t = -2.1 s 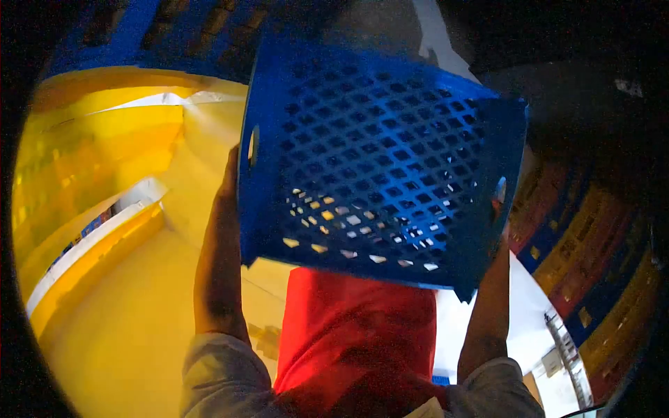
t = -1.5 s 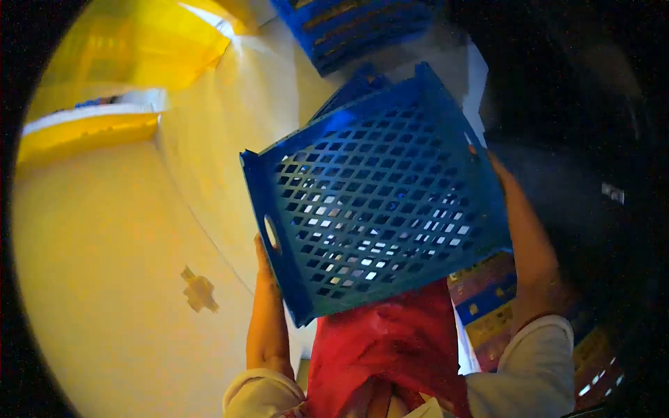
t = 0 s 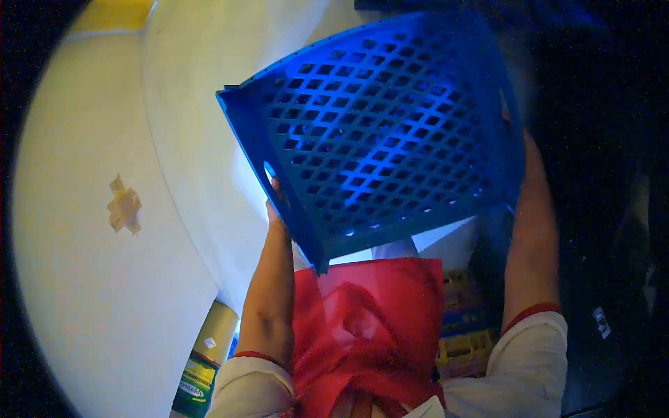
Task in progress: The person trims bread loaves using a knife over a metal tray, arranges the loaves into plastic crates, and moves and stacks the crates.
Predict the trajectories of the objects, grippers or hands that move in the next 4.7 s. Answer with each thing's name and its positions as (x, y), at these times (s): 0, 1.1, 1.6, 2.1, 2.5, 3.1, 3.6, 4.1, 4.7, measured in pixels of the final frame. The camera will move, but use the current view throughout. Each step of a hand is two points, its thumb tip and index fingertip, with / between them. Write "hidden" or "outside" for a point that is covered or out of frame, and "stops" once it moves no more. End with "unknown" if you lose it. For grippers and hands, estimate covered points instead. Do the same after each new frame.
empty blue plastic crate: (376, 136) (443, 279) (439, 241) (425, 233) (469, 217) (469, 217) hidden hidden hidden
left hand: (273, 180)/(288, 175) (322, 149)/(312, 140) (341, 136)/(332, 112) (356, 216)/(331, 198) (343, 264)/(334, 232) (107, 269)/(89, 241) unknown

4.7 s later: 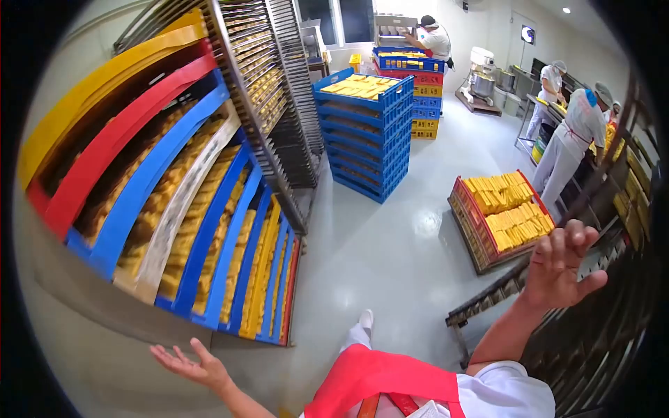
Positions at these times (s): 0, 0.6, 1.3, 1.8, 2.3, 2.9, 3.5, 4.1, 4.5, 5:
stack of blue crates with bread loaves: (366, 127) (366, 127) (366, 127) (366, 127) (366, 127) (366, 127) (366, 127) (370, 113) (372, 112) (368, 96)
yellow bread loaf: hidden hidden (374, 70) (358, 81) (359, 81) (358, 72) (347, 76) (338, 81) stops
left hand: (189, 343)/(154, 349) (410, 141)/(407, 139) (376, 70)/(365, 70) (369, 78)/(358, 78) (368, 78)/(361, 78) (360, 70)/(354, 70) (342, 77)/(345, 81) (355, 69)/(360, 72) (376, 79)/(378, 83) (359, 70)/(363, 73)
right hand: (603, 285)/(592, 228) (456, 211)/(461, 211) (464, 156)/(465, 160) (458, 126)/(460, 129) (394, 85)/(395, 87) (355, 84)/(357, 86) (328, 84)/(328, 86) (327, 80)/(325, 82) (356, 68)/(355, 68) (340, 66)/(338, 66)

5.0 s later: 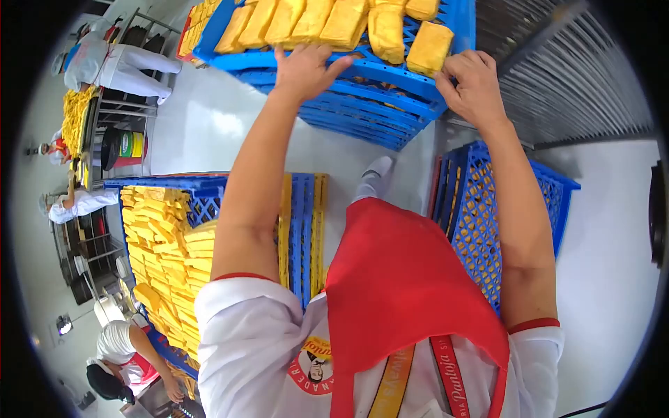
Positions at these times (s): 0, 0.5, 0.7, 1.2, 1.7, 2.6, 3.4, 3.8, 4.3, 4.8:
stack of blue crates with bread loaves: (340, 52) (366, 71) (374, 79) (371, 96) (388, 84) stops
metal tray of bread trimmings: outside outside outside outside outside outside outside (510, 409) (598, 228) (416, 52)
orange-handled knife: hidden hidden hidden hidden outside hidden outside outside (593, 337) (492, 122)
yellow bread loaf: (430, 48) (430, 48) (430, 48) (430, 48) (430, 48) (430, 48) (495, 125) (515, 158) (541, 122) (305, 84)
yellow bread loaf: (386, 31) (386, 31) (386, 31) (386, 31) (386, 31) (436, 106) (466, 135) (483, 154) (499, 105) (309, 126)
left hand: (343, 60)/(327, 56) (408, 115)/(392, 104) (422, 143)/(409, 131) (430, 181)/(411, 169) (441, 192)/(424, 168) (457, 131)/(478, 125) (449, 138)/(514, 126) (467, 165)/(536, 153) (493, 142)/(549, 75) (325, 149)/(319, 93)
right hand: (440, 73)/(452, 79) (510, 101)/(516, 107) (523, 132)/(527, 135) (465, 292)/(474, 284) outside outside outside outside (580, 323)/(584, 314) (471, 109)/(472, 112)

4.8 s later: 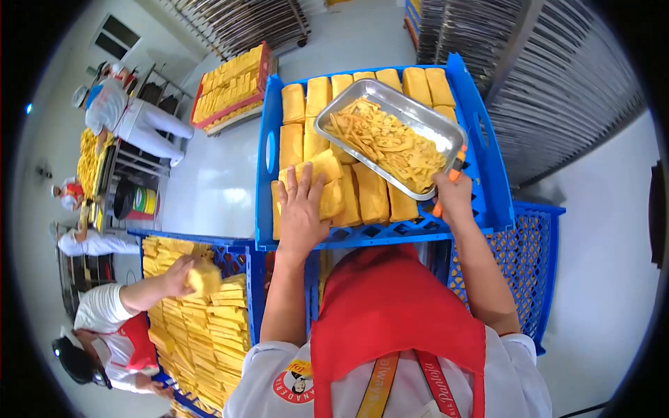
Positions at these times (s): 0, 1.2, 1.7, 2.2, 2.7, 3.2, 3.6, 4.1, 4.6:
orange-handled knife: (451, 180) (459, 160) (461, 145) (442, 146) (444, 142) (426, 174) (451, 136) (454, 145) (581, 197)
yellow bread loaf: (313, 170) (370, 182) (350, 124) (372, 126) (375, 125) (365, 119) (369, 126) (358, 119) (585, 144)
yellow bread loaf: (317, 201) (309, 183) (309, 183) (309, 183) (309, 183) (309, 183) (309, 183) (309, 183) (347, 178)
left hand: (329, 217)/(322, 177) (371, 191)/(388, 162) (332, 108)/(344, 93) (335, 109)/(355, 109) (350, 104)/(368, 109) (350, 124)/(355, 106) (332, 107)/(354, 108) (339, 101)/(346, 101) (339, 195)/(342, 140)
right hand: (434, 173)/(435, 175) (422, 165)/(437, 163) (420, 137)/(437, 145) (409, 126)/(423, 136) (410, 125)/(429, 137) (401, 126)/(406, 157) (410, 117)/(431, 132) (404, 145)/(430, 145) (580, 150)/(579, 147)

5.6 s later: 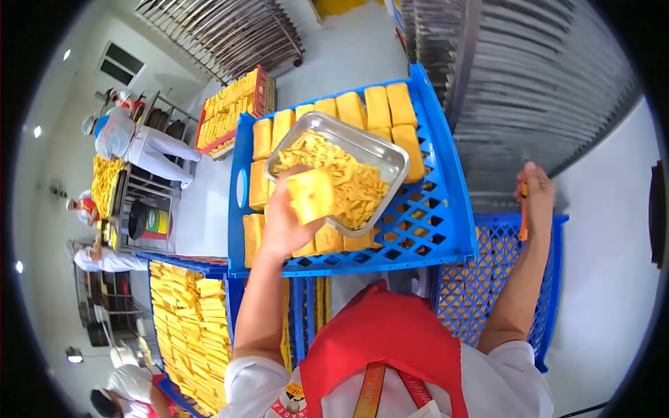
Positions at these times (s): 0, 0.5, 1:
orange-handled knife: (523, 207) (371, 195) (360, 191)
yellow bread loaf: (309, 195) (310, 193) (304, 176)
left hand: (322, 213)/(308, 173) (331, 202)/(318, 163) (322, 191)/(309, 156)
right hand: (529, 161)/(520, 180) (334, 183)/(361, 192) (328, 181)/(347, 196)

